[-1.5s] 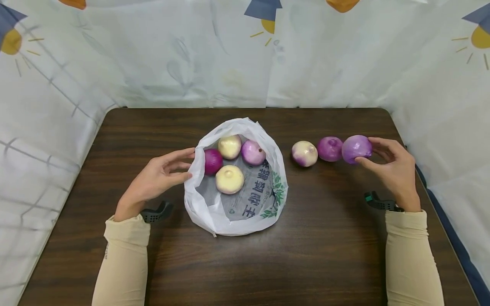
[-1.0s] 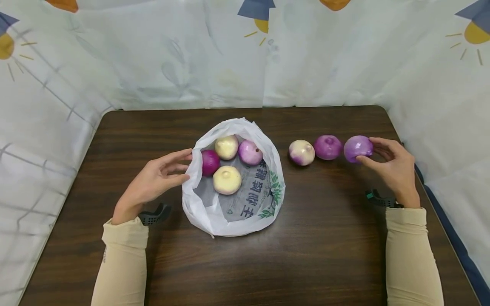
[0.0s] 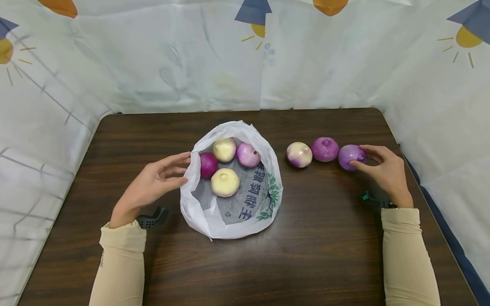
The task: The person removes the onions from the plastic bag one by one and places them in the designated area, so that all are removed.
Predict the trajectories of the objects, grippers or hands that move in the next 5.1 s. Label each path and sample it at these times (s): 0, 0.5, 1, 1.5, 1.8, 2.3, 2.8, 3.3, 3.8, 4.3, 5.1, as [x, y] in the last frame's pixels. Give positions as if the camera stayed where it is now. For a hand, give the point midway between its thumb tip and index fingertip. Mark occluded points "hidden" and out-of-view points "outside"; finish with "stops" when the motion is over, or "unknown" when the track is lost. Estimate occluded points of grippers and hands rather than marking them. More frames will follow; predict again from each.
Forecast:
right hand: [352, 155] [356, 154] [359, 151] [351, 149] [331, 149] [302, 146] [270, 146] [239, 151] [220, 160] [215, 170] [214, 179]

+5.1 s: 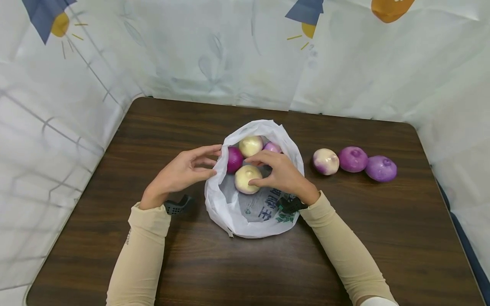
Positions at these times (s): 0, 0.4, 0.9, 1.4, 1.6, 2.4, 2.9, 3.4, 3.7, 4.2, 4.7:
large pale yellow onion: [248, 179] [249, 179] [248, 181] [248, 183] [248, 183] [248, 180] [255, 177] [266, 174] [275, 172] [290, 168] [307, 167]
right hand: [240, 174] [240, 175] [240, 179] [239, 181] [239, 183] [240, 183] [247, 180] [260, 176] [270, 174] [285, 172] [304, 171]

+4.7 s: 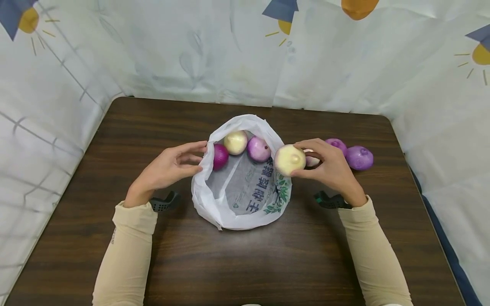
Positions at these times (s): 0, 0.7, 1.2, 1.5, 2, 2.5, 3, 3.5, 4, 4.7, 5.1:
large pale yellow onion: [290, 160] [299, 162] [303, 163] [305, 163] [306, 167] [306, 171] [305, 176] stops
right hand: [287, 163] [297, 165] [301, 164] [303, 164] [302, 168] [303, 172] [299, 178] [299, 180] [301, 179] [307, 172] [304, 169]

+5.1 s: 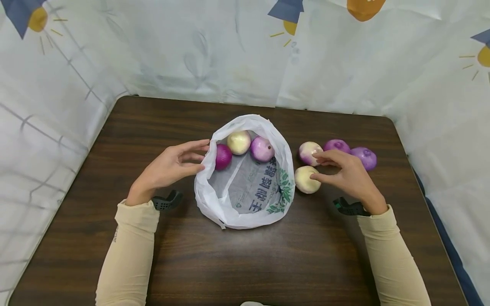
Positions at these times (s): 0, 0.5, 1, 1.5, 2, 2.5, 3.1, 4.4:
right hand: [307, 169] [297, 163] [284, 156] [269, 151] [246, 149] [227, 152] [217, 155] [209, 158]

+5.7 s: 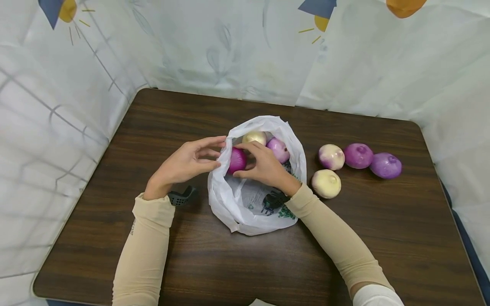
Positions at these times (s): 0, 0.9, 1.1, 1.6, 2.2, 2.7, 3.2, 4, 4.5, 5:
dark magenta onion: [236, 160] [244, 159] [246, 158] [251, 158] [261, 157] [269, 156] [279, 156] [304, 150] [318, 150] [331, 152]
right hand: [226, 161] [237, 159] [239, 159] [245, 159] [255, 158] [263, 157] [273, 157] [301, 152] [316, 152] [330, 153]

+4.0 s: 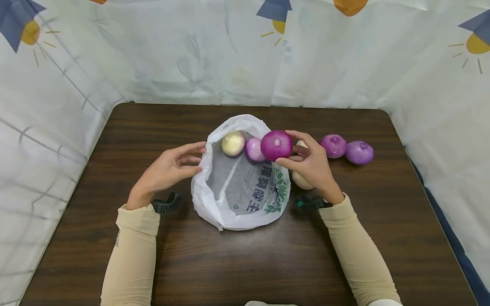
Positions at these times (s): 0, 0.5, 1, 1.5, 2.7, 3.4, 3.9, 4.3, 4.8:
dark magenta onion: [276, 145] [290, 144] [303, 145] [312, 146] [329, 159] [335, 166] stops
right hand: [275, 148] [289, 147] [302, 146] [312, 148] [328, 161] [334, 168] [333, 170] [332, 170] [336, 169]

